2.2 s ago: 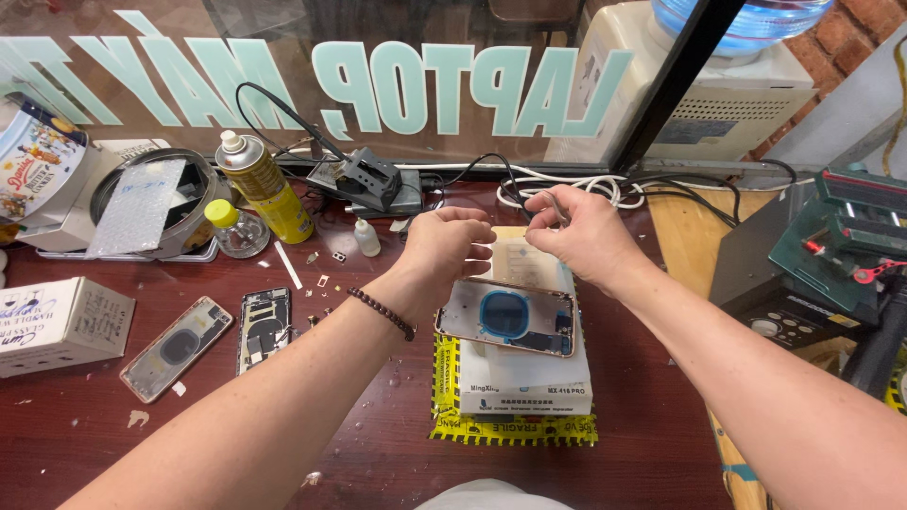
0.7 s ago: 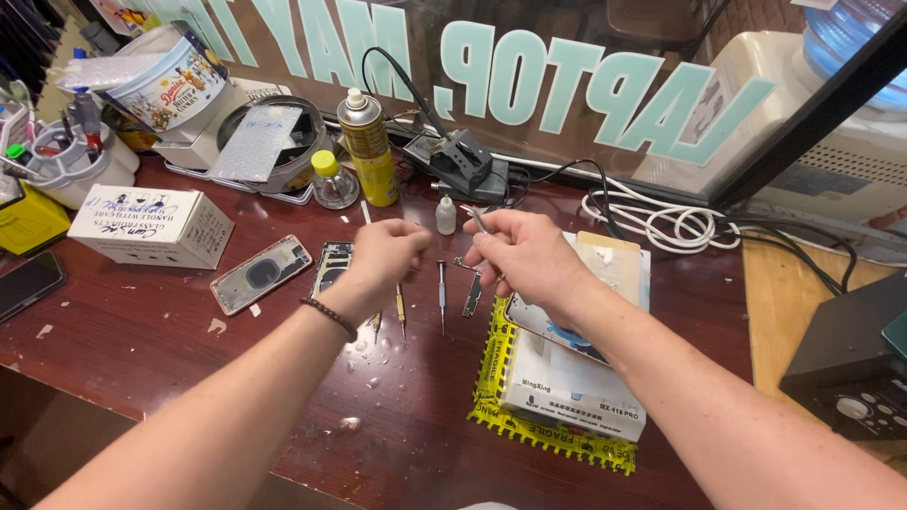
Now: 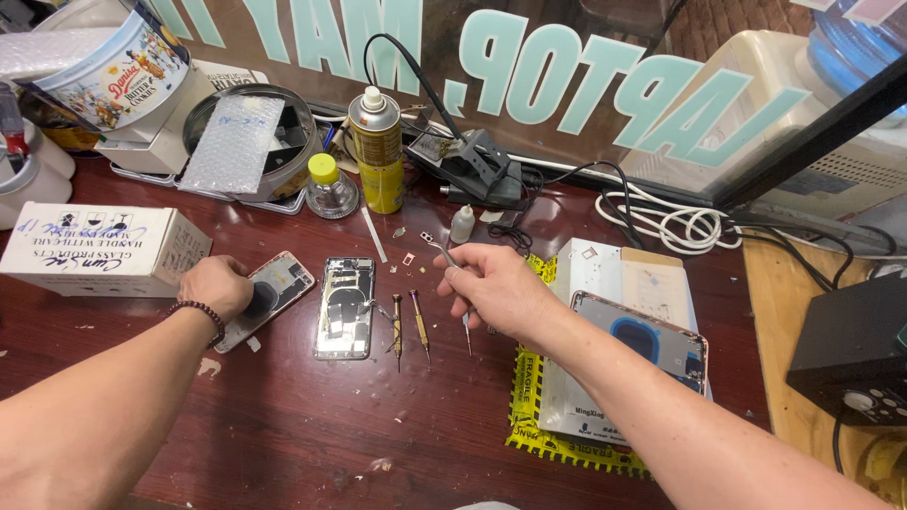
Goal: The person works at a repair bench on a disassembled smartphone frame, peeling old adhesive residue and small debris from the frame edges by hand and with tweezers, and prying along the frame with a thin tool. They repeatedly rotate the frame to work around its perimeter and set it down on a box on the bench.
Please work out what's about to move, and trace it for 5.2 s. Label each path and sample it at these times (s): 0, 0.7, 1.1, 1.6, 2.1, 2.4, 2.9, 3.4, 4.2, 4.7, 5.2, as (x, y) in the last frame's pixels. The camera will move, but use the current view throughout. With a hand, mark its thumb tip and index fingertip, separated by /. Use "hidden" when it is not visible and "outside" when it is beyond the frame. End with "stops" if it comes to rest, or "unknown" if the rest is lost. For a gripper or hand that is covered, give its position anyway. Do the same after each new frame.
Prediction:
rose-gold phone back housing with black coil: (261, 299) (378, 271) (638, 349) (691, 359) (753, 332) (749, 331) (743, 326) (704, 336) (801, 332) (814, 306) (824, 320)
metal tweezers: (446, 256) (511, 198) (664, 226) (698, 237) (753, 220) (752, 228) (753, 225) (733, 223) (790, 216) (760, 210) (757, 192)
left hand: (243, 285)/(245, 273) (357, 234)/(357, 237) (560, 270)/(587, 267) (597, 273)/(614, 273) (626, 265)/(632, 253) (625, 270)/(636, 256) (622, 266)/(632, 251) (597, 242)/(606, 241) (635, 224)/(643, 212) (636, 212)/(614, 149) (624, 240)/(621, 181)
right hand: (448, 273)/(435, 266) (495, 204)/(486, 228) (647, 240)/(624, 252) (686, 258)/(653, 246) (710, 236)/(691, 231) (706, 245)/(682, 234) (706, 243)/(685, 233) (697, 228)/(664, 241) (754, 207)/(708, 204) (702, 222)/(661, 201) (703, 228)/(657, 219)

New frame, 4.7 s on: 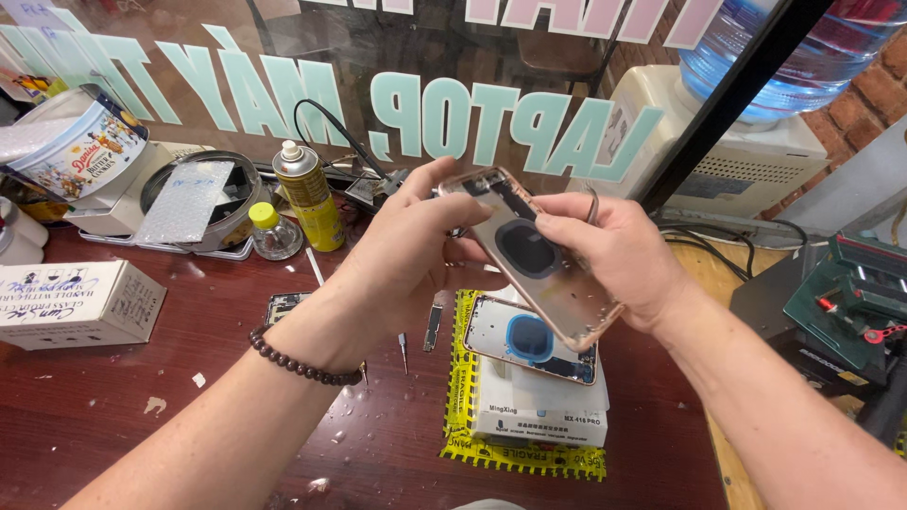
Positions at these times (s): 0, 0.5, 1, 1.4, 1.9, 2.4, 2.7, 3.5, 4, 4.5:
rose-gold phone back housing with black coil: (529, 255) (553, 268) (561, 278) (559, 285) (555, 287) (546, 271) (545, 215) (494, 254) (490, 255) (465, 278)
metal tweezers: (592, 207) (588, 192) (591, 201) (591, 199) (590, 200) (592, 188) (619, 167) (606, 196) (609, 198) (526, 224)
left hand: (473, 215)/(470, 171) (477, 241)/(486, 197) (477, 235)/(513, 211) (479, 191)/(514, 221) (474, 194)/(508, 224) (444, 177)/(501, 205) (466, 210)/(495, 208) (472, 230)/(493, 220) (471, 241)/(494, 230) (466, 268)/(482, 272)
right hand: (547, 221)/(521, 210) (550, 226)/(523, 225) (550, 238)/(523, 234) (550, 247)/(534, 234) (547, 251)/(532, 238) (544, 236)/(534, 222) (562, 188)/(562, 178) (549, 211)/(543, 179) (545, 218)/(544, 191) (537, 238)/(524, 240)

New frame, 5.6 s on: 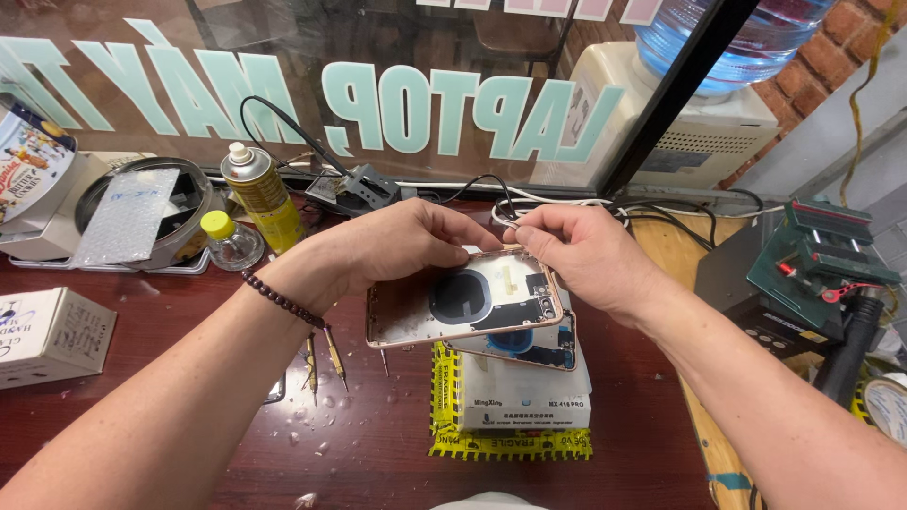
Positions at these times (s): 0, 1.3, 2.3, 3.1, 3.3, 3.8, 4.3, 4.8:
rose-gold phone back housing with black coil: (462, 296) (462, 289) (461, 291) (472, 305) (479, 308) (486, 296) stops
metal tweezers: (513, 222) hidden hidden hidden (519, 212) (579, 211) (575, 215) (575, 217)
left hand: (466, 258)/(496, 254) (470, 274)/(482, 274) (468, 278)/(483, 277) (480, 279)/(490, 280) (488, 272)/(501, 270) (490, 258)/(508, 252) stops
right hand: (519, 235)/(507, 244) (514, 273)/(510, 266) (519, 277)/(505, 267) (514, 269)/(508, 266) (532, 224)/(534, 227) (547, 223)/(552, 232) (543, 227)/(541, 231) (545, 228)/(545, 234)

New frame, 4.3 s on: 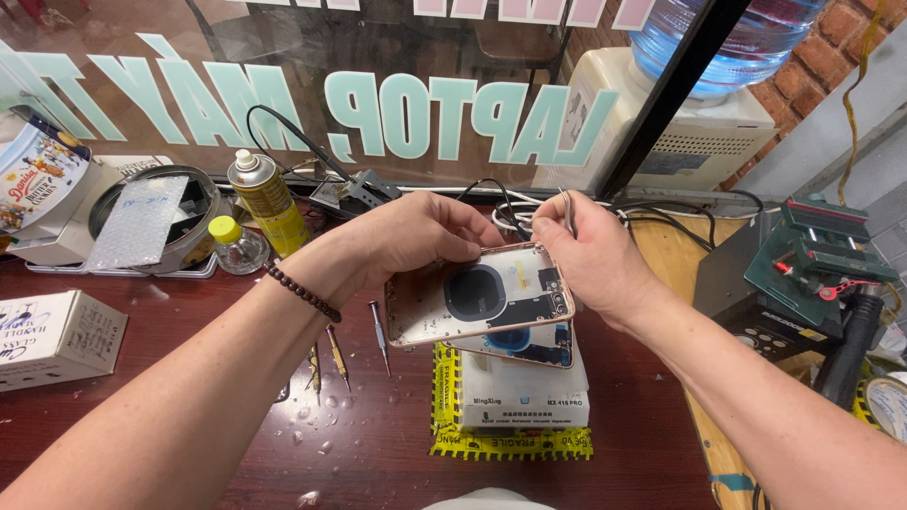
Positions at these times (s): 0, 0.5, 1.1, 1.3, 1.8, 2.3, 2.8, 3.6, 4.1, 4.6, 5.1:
rose-gold phone back housing with black coil: (478, 295) (479, 296) (482, 297) (468, 279) (406, 299) (414, 317) (427, 312) (415, 318) (424, 323) (459, 305) (502, 300)
metal tweezers: (568, 213) (568, 215) (570, 215) (589, 190) (585, 241) (557, 260) (548, 268) (534, 254) (533, 254) (576, 201) (573, 193)
left hand: (477, 256)/(500, 252) (478, 258)/(498, 255) (479, 256)/(498, 253) (465, 237)/(483, 236) (401, 262)/(415, 258) (413, 284)/(425, 280) (423, 280)/(435, 277) (411, 283)/(426, 278) (419, 286)/(432, 282) (451, 265)/(471, 255) (494, 258)/(533, 214)
right hand: (536, 225)/(535, 230) (539, 226)/(539, 232) (540, 226)/(543, 231) (558, 196)/(559, 204) (567, 251)/(568, 259) (544, 267)/(548, 268) (543, 272)/(543, 265) (521, 272)/(526, 267) (522, 264)/(524, 263) (550, 213)/(554, 214) (550, 214)/(558, 217)

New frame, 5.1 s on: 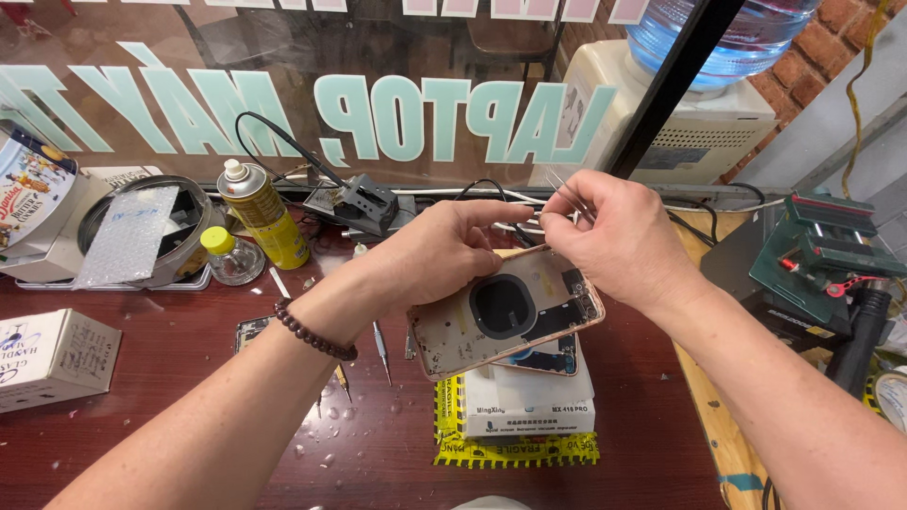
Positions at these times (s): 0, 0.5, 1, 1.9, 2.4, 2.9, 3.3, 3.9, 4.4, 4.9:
rose-gold phone back housing with black coil: (503, 309) (512, 319) (511, 316) (474, 330) (447, 343) (447, 343) (447, 346) (472, 311) (490, 269) (476, 288)
metal tweezers: (572, 198) (580, 199) (584, 198) (571, 221) (518, 259) (523, 262) (546, 243) (561, 240) (587, 220) (576, 227)
left hand: (494, 267)/(532, 220) (505, 277)/(545, 222) (509, 276)/(543, 221) (475, 289)/(506, 244) (440, 307)/(457, 265) (443, 307)/(456, 264) (441, 310)/(456, 269) (461, 274)/(473, 258) (490, 261)/(506, 248) (466, 243)/(477, 236)
right hand: (549, 220)/(558, 222) (552, 221)/(560, 219) (544, 221)/(555, 200) (549, 240)/(551, 216) (512, 270)/(507, 247) (515, 274)/(514, 254) (536, 251)/(533, 237) (540, 252)/(524, 258) (559, 222)/(548, 224) (543, 236)/(532, 237)

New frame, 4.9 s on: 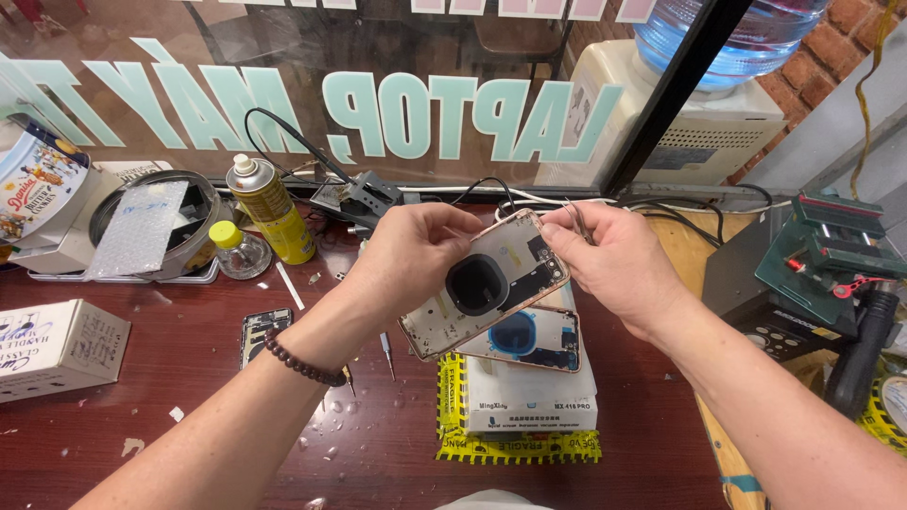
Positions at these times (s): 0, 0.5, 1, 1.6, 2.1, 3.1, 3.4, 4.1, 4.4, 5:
rose-gold phone back housing with black coil: (480, 285) (485, 274) (481, 277) (481, 281) (481, 260) (519, 287) (523, 296) (523, 292) (527, 285) (534, 286)
metal tweezers: (581, 224) (594, 273) (574, 208) (575, 216) (548, 206) (521, 223) (551, 206) hidden hidden hidden
left hand: (471, 239)/(482, 232) (480, 254)/(501, 248) (488, 277)/(511, 273) (485, 275)/(506, 278) (469, 255)/(489, 245) (463, 218)/(495, 203) (472, 232)/(495, 193) (462, 244)/(495, 219) (464, 233)/(496, 224) (470, 234)/(499, 229)
right hand: (548, 233)/(536, 234) (578, 191)/(539, 210) (551, 203)/(533, 228) (541, 222)/(532, 230) (545, 210)/(532, 213) (529, 222)/(506, 233) (526, 220)/(516, 226) (519, 240)/(512, 224) (514, 250)/(507, 240) (516, 253)/(513, 245)

